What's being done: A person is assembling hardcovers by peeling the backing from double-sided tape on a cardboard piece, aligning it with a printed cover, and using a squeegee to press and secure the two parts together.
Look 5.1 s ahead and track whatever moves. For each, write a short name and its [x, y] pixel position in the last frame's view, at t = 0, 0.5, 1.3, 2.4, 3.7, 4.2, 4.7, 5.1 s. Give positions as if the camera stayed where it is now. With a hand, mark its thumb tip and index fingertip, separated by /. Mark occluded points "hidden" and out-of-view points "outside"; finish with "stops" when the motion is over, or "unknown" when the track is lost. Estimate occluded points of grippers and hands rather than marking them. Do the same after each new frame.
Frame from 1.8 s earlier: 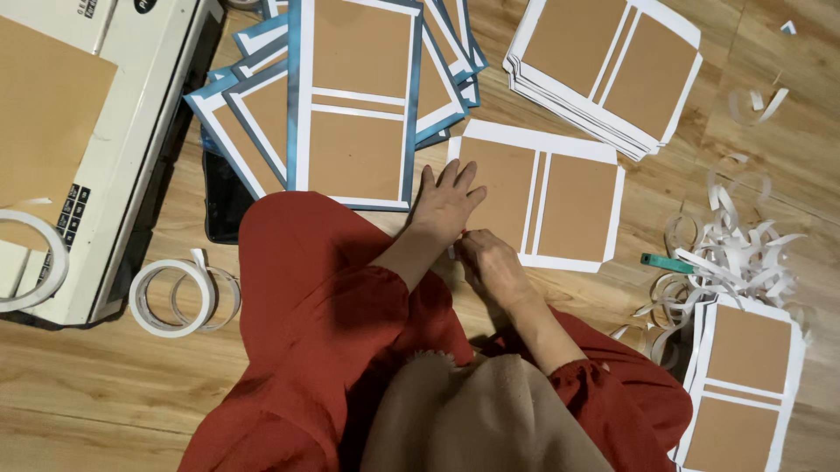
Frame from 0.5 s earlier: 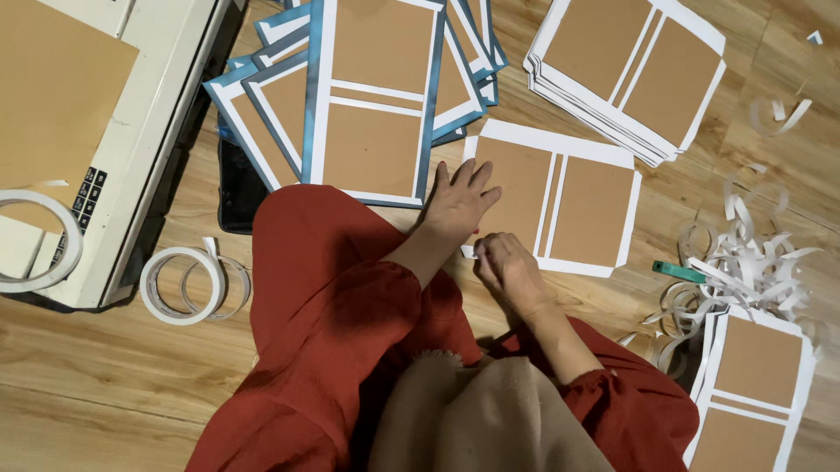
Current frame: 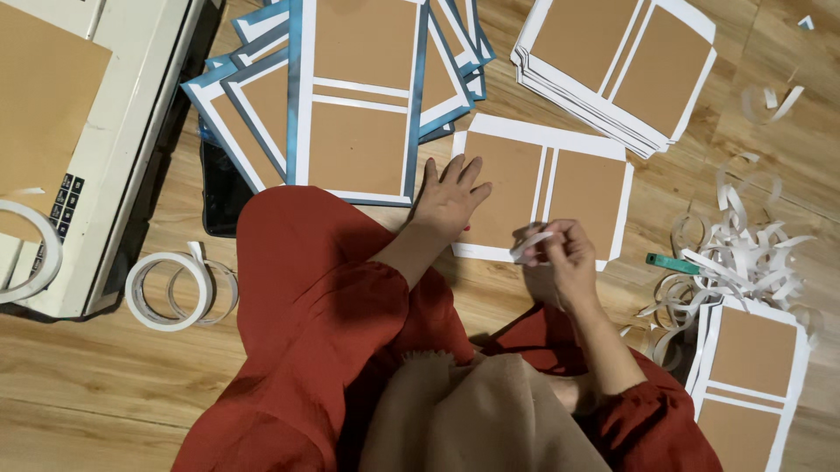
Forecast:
cardboard hardcover with blue printed wrap: [543, 194] [543, 194] [533, 200] [527, 194] [547, 168] stops
left hand: [463, 227]/[486, 189] [462, 226]/[483, 188] [495, 248]/[507, 222] [507, 244]/[518, 219] [505, 212]/[509, 165] [507, 204]/[507, 165] [516, 276]/[517, 218] [505, 252]/[485, 194]
right hand: [553, 235]/[552, 231] outside/[837, 215] [599, 229]/[608, 235] [522, 243]/[542, 238] [548, 230]/[586, 201] [494, 250]/[537, 211] [493, 258]/[533, 220] [543, 249]/[590, 228]

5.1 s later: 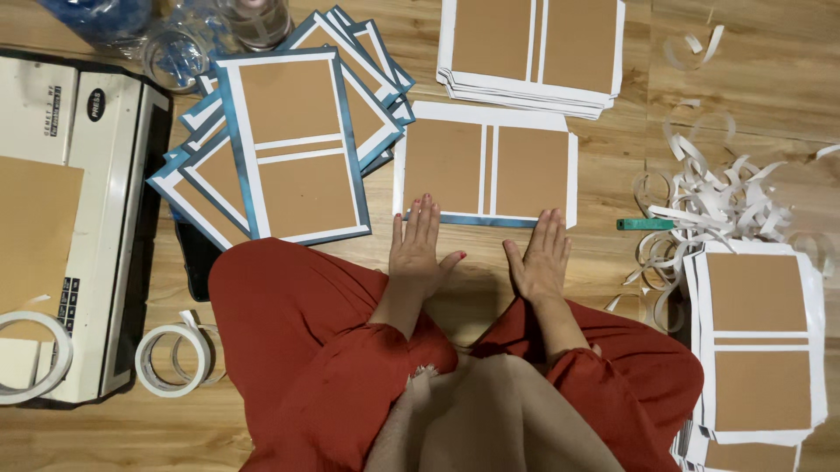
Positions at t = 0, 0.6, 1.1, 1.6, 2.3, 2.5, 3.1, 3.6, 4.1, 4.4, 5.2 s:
cardboard hardcover with blue printed wrap: [487, 168] [498, 176] [501, 176] [499, 173] [501, 173] [499, 172] [497, 219] [491, 240] [492, 233] [507, 180] [504, 166]
green squeegee: [644, 224] [536, 229] [447, 232] [482, 218] [433, 233] [568, 214] [625, 232] stops
left hand: [466, 254]/[434, 206] [427, 221]/[431, 204] [428, 218]/[436, 184] [427, 217]/[436, 185] [421, 213]/[435, 186] [420, 214]/[434, 186] [436, 286]/[445, 275] [465, 329]/[469, 319] [453, 300]/[456, 261] [441, 252]/[439, 223] [408, 217]/[435, 199]
right hand: [506, 242]/[546, 212] [639, 219]/[642, 221] [459, 242]/[471, 233] [486, 231]/[498, 231] [441, 246]/[455, 241] [560, 230]/[574, 231] [535, 233]/[540, 243] [531, 239]/[562, 250] [535, 216]/[551, 215] [553, 132]/[553, 112] [458, 220]/[456, 208]

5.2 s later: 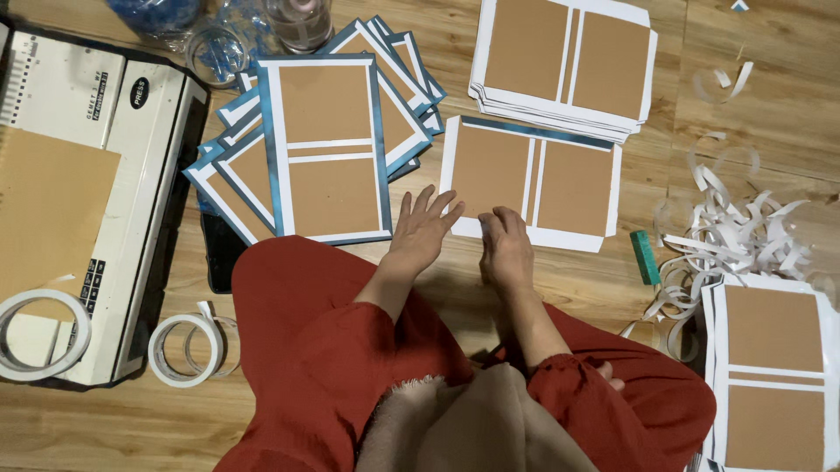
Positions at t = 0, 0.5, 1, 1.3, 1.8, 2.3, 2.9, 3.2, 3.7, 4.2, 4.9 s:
cardboard hardcover with blue printed wrap: [533, 184] [536, 181] [534, 183] [536, 182] [521, 181] [517, 187] [519, 186] [516, 180] [515, 167] [516, 166] [522, 175]
white tape backing strip: [545, 237] [545, 237] [538, 238] [643, 246] hidden hidden hidden hidden hidden hidden hidden
left hand: [434, 226]/[461, 210] [433, 225]/[463, 210] [435, 222]/[463, 209] [432, 226]/[464, 205] [438, 238]/[446, 208] [469, 260]/[465, 205] [477, 215]/[472, 215] [480, 218]/[476, 206] [502, 245]/[516, 202] [497, 268]/[504, 206] [460, 228]/[471, 200]
right hand: [482, 233]/[481, 220] [462, 237]/[463, 237] [473, 234]/[475, 230] [755, 252]/[752, 257] [601, 221]/[605, 230] [571, 221]/[591, 228] [506, 241]/[518, 219] [509, 232]/[525, 215] [522, 217]/[540, 175] [497, 256]/[520, 210] [631, 263]/[653, 251]

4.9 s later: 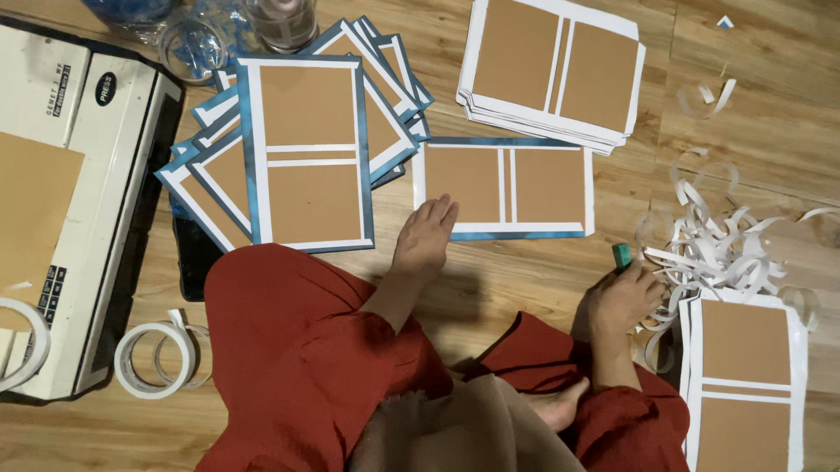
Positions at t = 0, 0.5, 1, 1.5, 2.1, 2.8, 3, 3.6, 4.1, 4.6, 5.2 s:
cardboard hardcover with blue printed wrap: [507, 187] [511, 195] [511, 196] [512, 194] [514, 255] [499, 203] [501, 202] [500, 204] [500, 203] [498, 203] [489, 199]
green squeegee: [622, 258] [431, 249] [466, 233] [470, 236] [648, 272] stops
white tape backing strip: hidden hidden hidden hidden hidden [509, 295] [509, 295] [511, 315] [479, 302] hidden hidden
left hand: [444, 239]/[455, 211] [434, 226]/[454, 203] [433, 225]/[451, 205] [432, 226]/[451, 205] [474, 326]/[469, 309] [457, 269]/[473, 246] [451, 263]/[466, 230] [452, 264]/[466, 231] [451, 261]/[465, 231] [451, 267]/[462, 233] [470, 272]/[466, 272]
right hand: [611, 275]/[633, 265] [440, 257]/[443, 250] [479, 250]/[482, 241] [484, 253]/[491, 245] [568, 258]/[587, 270] [518, 236]/[530, 222] [460, 274]/[463, 278] [452, 284]/[459, 281] [508, 275]/[512, 269] [563, 268]/[559, 270] [518, 270]/[540, 255]

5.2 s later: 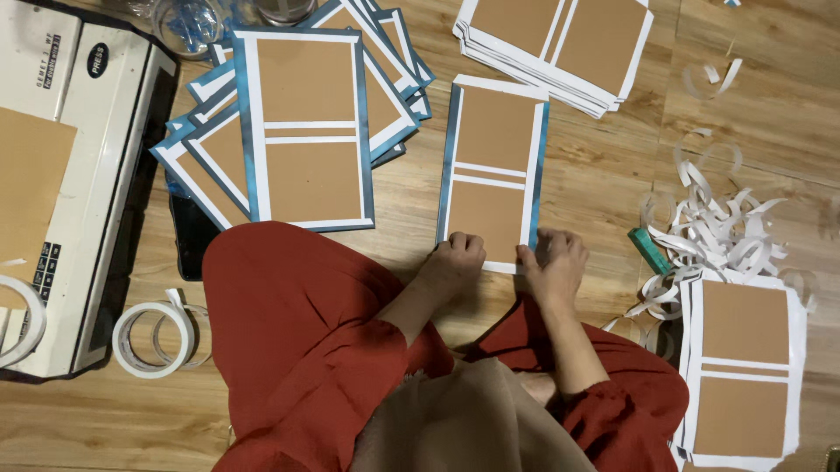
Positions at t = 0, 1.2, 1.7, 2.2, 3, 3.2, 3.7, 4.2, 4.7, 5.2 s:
cardboard hardcover with blue printed wrap: [490, 176] [491, 170] [490, 167] [491, 173] [491, 172] [492, 166] [488, 178] [529, 162] [509, 164] [508, 165]
green squeegee: [650, 250] [640, 233] [482, 254] [474, 257] [522, 246] [534, 243] [617, 260] stops
white tape backing strip: hidden hidden hidden hidden hidden hidden hidden hidden [468, 251] [531, 256]
left hand: [471, 250]/[467, 250] [464, 242]/[479, 224] [464, 238]/[481, 210] [463, 236]/[480, 213] [481, 207]/[482, 208] [478, 209]/[482, 208] [455, 202]/[435, 193] [552, 130]/[590, 120] [459, 226]/[472, 191] [457, 227]/[471, 190]
right hand: [519, 247]/[541, 232] [638, 246]/[643, 243] [497, 266]/[502, 252] [476, 270]/[483, 258] [436, 258]/[446, 252] [531, 258]/[542, 251] [513, 256]/[518, 249] [597, 220]/[596, 217] [478, 243]/[484, 243] [464, 260]/[469, 254]

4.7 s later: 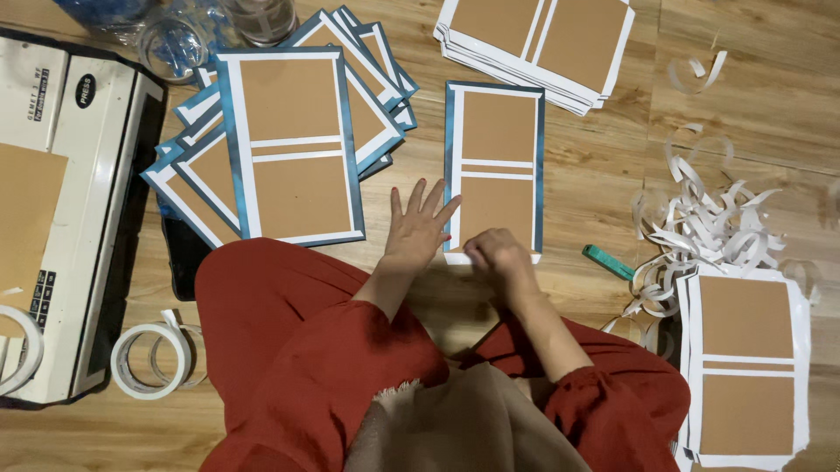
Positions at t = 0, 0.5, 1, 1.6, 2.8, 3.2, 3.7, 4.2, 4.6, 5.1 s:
cardboard hardcover with blue printed wrap: [495, 170] [494, 170] [493, 169] [493, 169] [477, 172] [476, 171] stops
green squeegee: [608, 262] [608, 262] [608, 262] [608, 262] [608, 262] [608, 262] [608, 262] [456, 260] [543, 227] [429, 259]
white tape backing strip: [459, 258] [522, 260] [520, 259] [506, 248] hidden hidden hidden hidden hidden hidden
left hand: [448, 234]/[460, 198] [446, 235]/[458, 197] [446, 234]/[459, 197] [445, 234]/[458, 197] [456, 240]/[455, 240] [465, 251]/[456, 236] [458, 240]/[465, 222] [435, 225]/[465, 218] [437, 225]/[465, 221] [448, 221]/[468, 221]
right hand: [469, 250]/[475, 249] [457, 267]/[461, 260] [460, 264]/[465, 259] [521, 237]/[524, 231] [487, 275]/[495, 238] [497, 256]/[507, 230] [540, 230]/[556, 222] [474, 269]/[476, 258] [540, 240]/[553, 230] [437, 269]/[445, 264]

